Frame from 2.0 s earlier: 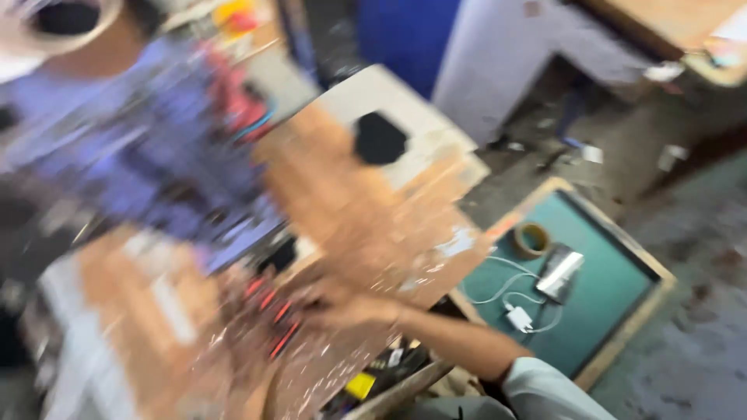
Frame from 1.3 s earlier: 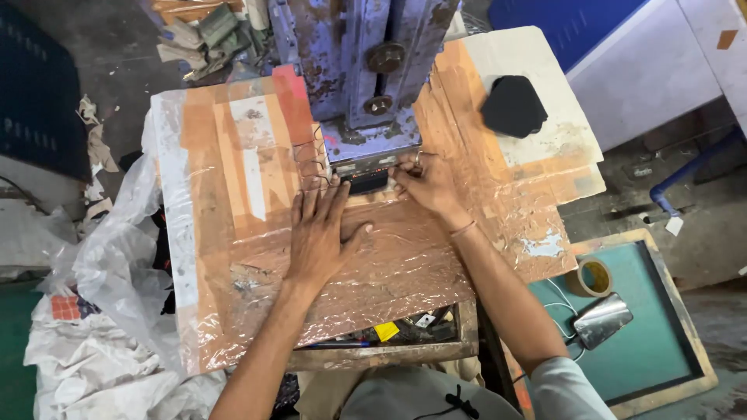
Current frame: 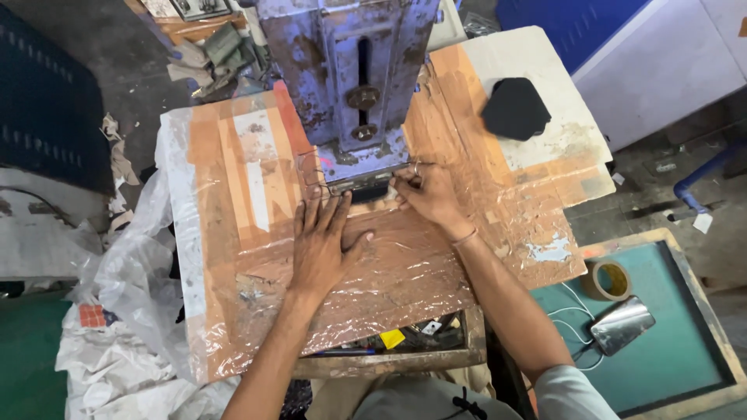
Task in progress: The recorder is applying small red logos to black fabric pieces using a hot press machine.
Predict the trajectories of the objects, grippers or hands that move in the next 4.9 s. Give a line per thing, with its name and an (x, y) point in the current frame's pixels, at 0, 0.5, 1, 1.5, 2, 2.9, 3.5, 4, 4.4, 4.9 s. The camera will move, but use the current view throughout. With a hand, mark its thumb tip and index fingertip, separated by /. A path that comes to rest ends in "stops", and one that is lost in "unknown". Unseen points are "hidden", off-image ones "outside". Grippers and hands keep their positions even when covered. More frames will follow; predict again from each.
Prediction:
clear plastic sheet with red logos: (321, 173) (319, 179) (319, 179) (319, 179) (319, 179) (342, 198) (352, 287) (362, 369) (507, 234) (501, 246)
black fabric piece: (369, 192) (369, 192) (369, 192) (369, 192) (369, 192) (362, 203) (353, 260) (362, 258) (300, 254) hidden
left hand: (370, 235)/(345, 192) (381, 334)/(364, 289) outside/(525, 346) (348, 277)/(338, 254) (337, 268)/(323, 243) (360, 208)/(331, 174) (286, 253)/(271, 224) (358, 230)/(356, 248) (335, 287)/(337, 257) (295, 283)/(277, 255)
right hand: (393, 180)/(393, 178) (434, 253)/(431, 246) (425, 248)/(424, 240) (434, 250)/(433, 241) (432, 250)/(430, 239) (429, 252)/(424, 237) (382, 256)/(377, 246) (404, 370)/(402, 368) (549, 224)/(551, 209) (506, 143)/(508, 123)

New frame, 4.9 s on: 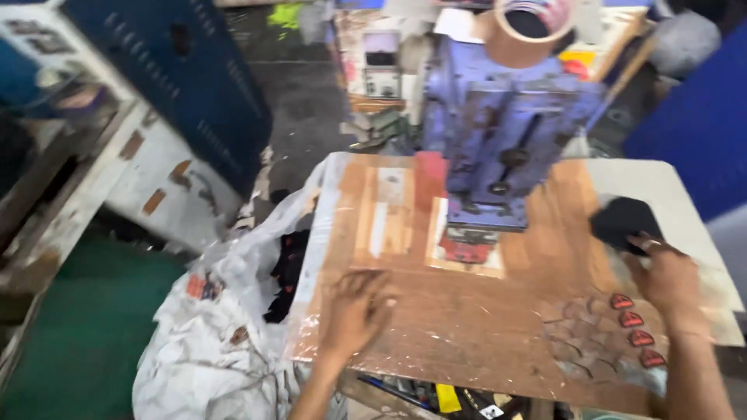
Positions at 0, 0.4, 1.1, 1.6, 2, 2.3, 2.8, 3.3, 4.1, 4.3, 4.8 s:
clear plastic sheet with red logos: (601, 338) (601, 338) (601, 338) (601, 338) (601, 338) (601, 338) (601, 338) (601, 338) (645, 352) (630, 345) (448, 270)
black fabric piece: (624, 224) (490, 300) (465, 234) (469, 240) (465, 240) (469, 242) (465, 247) (470, 252) stops
left hand: (392, 303)/(387, 273) (408, 301)/(389, 264) (465, 284)/(456, 245) (463, 279)/(459, 240) (458, 279)/(450, 241) (456, 276)/(450, 241) (459, 278)/(449, 243) (461, 288)/(455, 250) (460, 292)/(456, 254) (459, 290)/(453, 253) (452, 293)/(453, 258)
right hand: (626, 255)/(633, 237) (497, 367)/(498, 330) (481, 286)/(487, 244) (483, 283)/(491, 244) (480, 282)/(491, 245) (480, 280)/(482, 255) (475, 281)/(487, 244) (476, 286)/(485, 258) (687, 364)/(703, 364) (688, 366)/(676, 359) (479, 280)/(480, 268)

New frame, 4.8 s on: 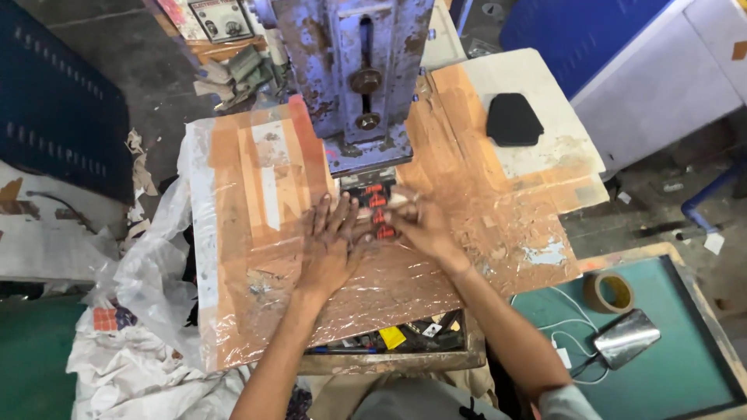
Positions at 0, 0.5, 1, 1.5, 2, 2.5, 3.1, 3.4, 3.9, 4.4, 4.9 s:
clear plastic sheet with red logos: (350, 218) (349, 218) (349, 221) (344, 221) (344, 221) (344, 221) (344, 221) (344, 221) (359, 222) (349, 275) (348, 312)
black fabric piece: (371, 194) (371, 194) (371, 194) (371, 194) (371, 194) (371, 194) (371, 194) (371, 194) (374, 194) (338, 238) (332, 233)
left hand: (364, 239)/(354, 204) (361, 235)/(354, 201) (362, 237)/(354, 204) (372, 301)/(372, 259) unknown
right hand: (386, 217)/(384, 205) (384, 214)/(387, 192) (386, 217)/(387, 193) (412, 255)/(410, 247) (415, 258)/(413, 250) (416, 263)/(414, 255) (422, 262)/(421, 253) (421, 262)/(418, 253) (421, 264)/(418, 254) (377, 280)/(380, 259) (381, 300)/(375, 288)

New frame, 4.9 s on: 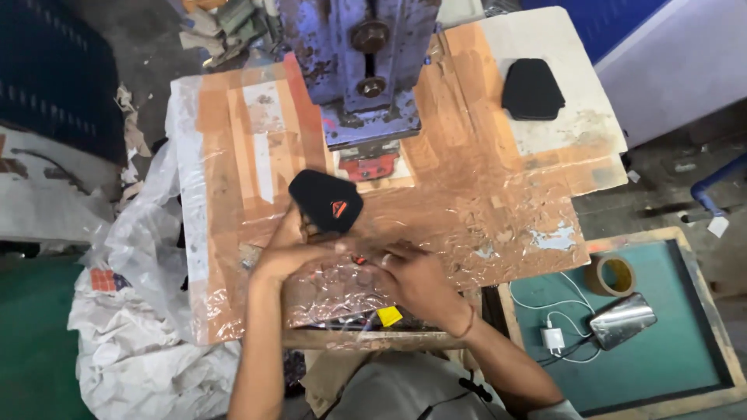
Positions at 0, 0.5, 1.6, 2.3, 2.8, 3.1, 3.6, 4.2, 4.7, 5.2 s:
clear plastic sheet with red logos: (338, 286) (509, 196) (509, 196) (509, 196) (558, 213) (360, 203) (285, 212) (338, 169) stops
black fabric piece: hidden hidden (373, 173) (370, 158) stops
left hand: (344, 242)/(327, 188) (334, 223)/(321, 196) (325, 205)/(293, 166) (367, 200)/(354, 162) (364, 203)/(350, 163) (363, 205)/(347, 168) (355, 201)/(349, 163) stops
right hand: (374, 273)/(368, 260) (547, 159)/(576, 127) (384, 246)/(392, 195) (385, 193)/(389, 155) (587, 210)/(605, 203) (397, 217)/(397, 195) (340, 200)/(340, 189) (385, 172)/(387, 156) (382, 176)/(385, 160) (381, 177)/(385, 161)

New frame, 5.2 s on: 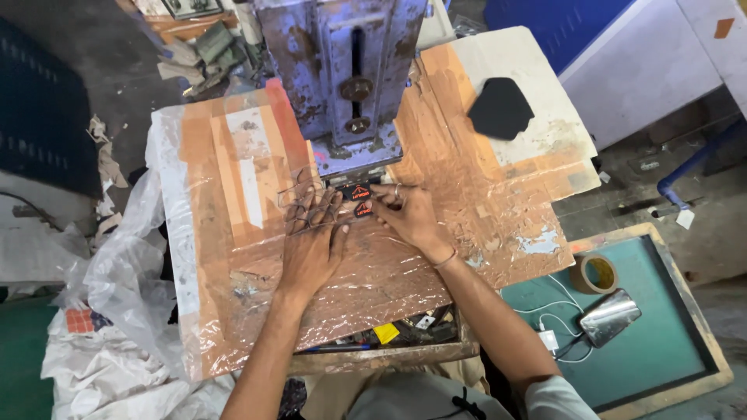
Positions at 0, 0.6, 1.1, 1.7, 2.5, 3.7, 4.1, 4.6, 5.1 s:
clear plastic sheet with red logos: (326, 201) (327, 209) (327, 209) (327, 209) (333, 208) (328, 302) (355, 300) (495, 209) (495, 209)
black fabric piece: (358, 190) (358, 190) (358, 190) (358, 190) (355, 186) (319, 238) (339, 246) (123, 287) hidden
black fabric piece: hidden hidden hidden hidden hidden hidden hidden (512, 113) (373, 223)
left hand: (343, 226)/(337, 194) (333, 283)/(319, 252) (329, 281)/(313, 255) (328, 281)/(311, 253) (358, 187)/(336, 149) (332, 245)/(307, 237) (327, 273)/(291, 199) (129, 304)/(98, 299) (262, 259)/(217, 229)
right hand: (371, 203)/(373, 187) (408, 257)/(405, 250) (409, 257)/(406, 249) (407, 257)/(405, 249) (406, 256)/(403, 248) (344, 309)/(344, 293) (407, 288)/(407, 283) (520, 154)/(538, 118) (411, 270)/(403, 246)

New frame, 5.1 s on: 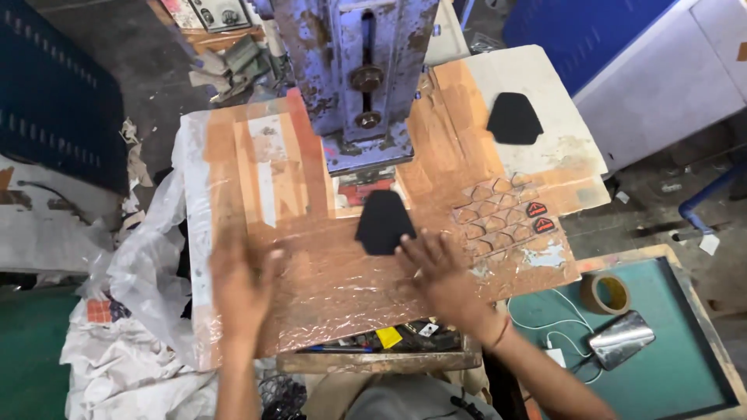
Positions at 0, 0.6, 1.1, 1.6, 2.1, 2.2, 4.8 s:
clear plastic sheet with red logos: (502, 217) (502, 217) (502, 217) (531, 221) (313, 216) (342, 195) (322, 181)
black fabric piece: (384, 223) (366, 190) stops
left hand: (277, 252)/(237, 220) (363, 224)/(346, 189) (366, 226)/(353, 193) (365, 229)/(353, 197) (364, 234)/(355, 203) (366, 230)/(354, 195) unknown
right hand: (419, 273)/(412, 249) (387, 227)/(387, 187) (386, 229)/(388, 193) (578, 230)/(578, 229) (350, 214)/(341, 202) (384, 197)/(379, 185) (410, 253)/(409, 244)

